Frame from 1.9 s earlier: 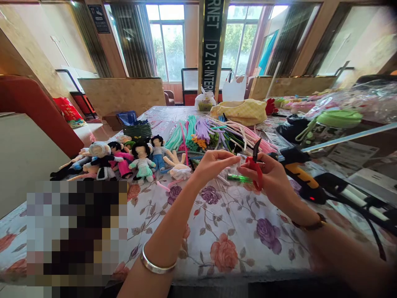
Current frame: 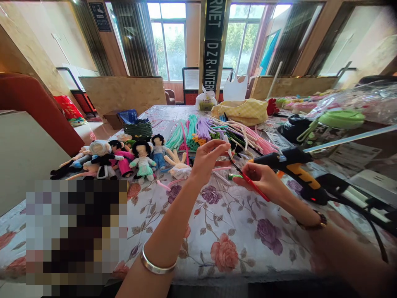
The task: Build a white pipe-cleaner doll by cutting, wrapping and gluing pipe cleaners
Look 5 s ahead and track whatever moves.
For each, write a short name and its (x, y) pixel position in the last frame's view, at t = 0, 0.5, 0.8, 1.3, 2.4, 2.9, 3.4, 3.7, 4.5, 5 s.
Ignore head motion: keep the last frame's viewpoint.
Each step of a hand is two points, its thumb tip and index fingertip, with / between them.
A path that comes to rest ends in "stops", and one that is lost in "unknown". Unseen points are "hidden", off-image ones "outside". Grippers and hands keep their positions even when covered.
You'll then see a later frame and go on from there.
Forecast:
red-handled scissors: (246, 178) (247, 178) (246, 178) (259, 162) (262, 163) (246, 178) stops
short white pipe cleaner: (229, 150) (230, 150) (229, 150) (240, 155) (240, 151) (231, 143) stops
left hand: (232, 144)/(228, 145) (232, 145)/(229, 147) (231, 143)/(228, 145) (245, 155)/(245, 157) (243, 155)/(241, 156) (235, 145)/(231, 145) (235, 147)/(231, 147) stops
right hand: (233, 184)/(245, 181) (233, 183)/(246, 181) (233, 184)/(245, 180) (244, 163)/(245, 166) (244, 166)/(255, 166) (231, 185)/(242, 182) (232, 183)/(245, 182) stops

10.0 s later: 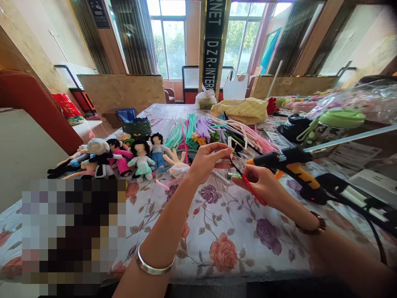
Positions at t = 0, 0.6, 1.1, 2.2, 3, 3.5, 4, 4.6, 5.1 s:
red-handled scissors: (246, 180) (245, 181) (247, 180) (248, 180) (250, 175) (260, 165) (259, 165) (261, 166) (246, 180)
short white pipe cleaner: (230, 147) (229, 145) (230, 153) (232, 153) (231, 149) (235, 151) (239, 156) (237, 149) (233, 150)
left hand: (236, 149)/(232, 151) (234, 148)/(231, 150) (233, 147)/(230, 148) (233, 148)/(231, 150) (233, 146)/(231, 149) (241, 155)/(238, 160) (244, 159)/(240, 162) (242, 152)/(243, 157) (235, 143)/(235, 146)
right hand: (229, 180)/(247, 183) (229, 183)/(245, 184) (231, 185)/(246, 184) (231, 183)/(249, 183) (234, 178)/(246, 182) (242, 168)/(246, 168) (241, 168)/(247, 166) (242, 166)/(253, 169) (229, 184)/(244, 182)

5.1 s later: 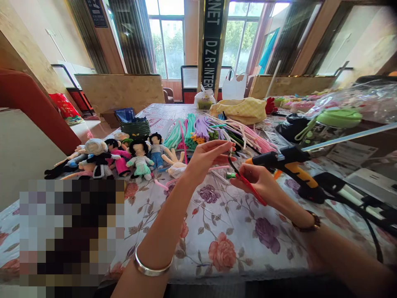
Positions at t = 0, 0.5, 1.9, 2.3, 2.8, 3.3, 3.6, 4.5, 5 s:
red-handled scissors: (244, 180) (245, 178) (244, 178) (244, 178) (253, 169) (257, 163) (259, 164) (252, 169) (243, 179)
short white pipe cleaner: (231, 150) (233, 150) (231, 150) (232, 150) (231, 151) (239, 153) (239, 154) (233, 143) (230, 142)
left hand: (233, 143)/(234, 146) (235, 145)/(235, 147) (233, 147)/(233, 149) (232, 147)/(233, 149) (233, 146)/(232, 149) (243, 157)/(244, 159) (243, 158)/(245, 161) (236, 148)/(236, 153) (234, 147)/(233, 148)
right hand: (228, 184)/(243, 182) (230, 181)/(243, 181) (230, 182)/(247, 181) (229, 181)/(246, 181) (237, 170)/(248, 175) (240, 164)/(242, 164) (240, 165)/(245, 164) (236, 173)/(248, 172) (229, 184)/(242, 183)

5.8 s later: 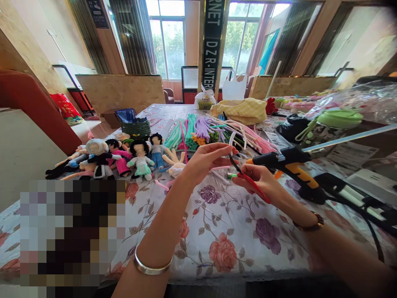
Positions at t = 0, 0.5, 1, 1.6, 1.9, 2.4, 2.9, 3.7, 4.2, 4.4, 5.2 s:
red-handled scissors: (247, 179) (247, 179) (245, 179) (245, 179) (245, 179) (245, 180) (245, 179) (247, 193) (248, 202) (252, 202) (252, 202)
short white pipe cleaner: (231, 142) (231, 142) (230, 143) (231, 144) (231, 143) (231, 143) (231, 143) (219, 138) (222, 139) (228, 144) (245, 163)
left hand: (234, 148)/(236, 151) (234, 148)/(236, 151) (232, 148)/(234, 151) (234, 150)/(235, 152) (234, 149)/(235, 152) (233, 149)/(235, 151) (233, 148)/(234, 150) (221, 142)/(224, 145) (225, 145)/(225, 149) (233, 151)/(231, 155) (242, 167)/(244, 168)
right hand: (231, 182)/(245, 182) (231, 182)/(247, 183) (229, 183)/(244, 182) (230, 183)/(246, 182) (229, 182)/(245, 183) (230, 183)/(246, 182) (231, 182)/(246, 182) (242, 194)/(255, 195) (245, 192)/(249, 197) (241, 171)/(238, 175) (253, 155)/(248, 159)

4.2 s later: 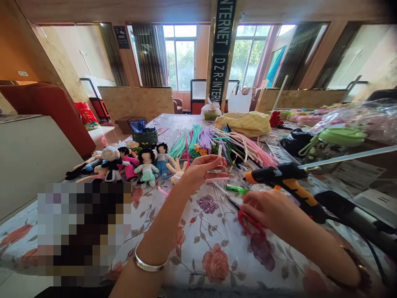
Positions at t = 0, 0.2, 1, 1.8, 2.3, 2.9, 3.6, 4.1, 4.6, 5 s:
short white pipe cleaner: (220, 153) (226, 158) (242, 176) (238, 174) (237, 176) (235, 176) (229, 179) (236, 173) (222, 161) (218, 159)
unfinished white pipe-cleaner doll: (177, 174) (177, 174) (177, 174) (178, 171) (194, 159) (200, 163) (191, 169) stops
left hand: (222, 159)/(224, 162) (230, 165)/(229, 168) (240, 180)/(242, 181) (187, 186)/(194, 180) (198, 167)/(198, 151) (195, 168)/(198, 153) unknown
right hand: (242, 204)/(246, 210) (238, 184)/(236, 187) (249, 170)/(245, 173) (242, 175)/(241, 173) (239, 175)/(240, 172) (240, 175)/(241, 175) (234, 183)/(236, 182) (239, 179)/(241, 177) (236, 198)/(247, 204) (249, 218)/(257, 221)

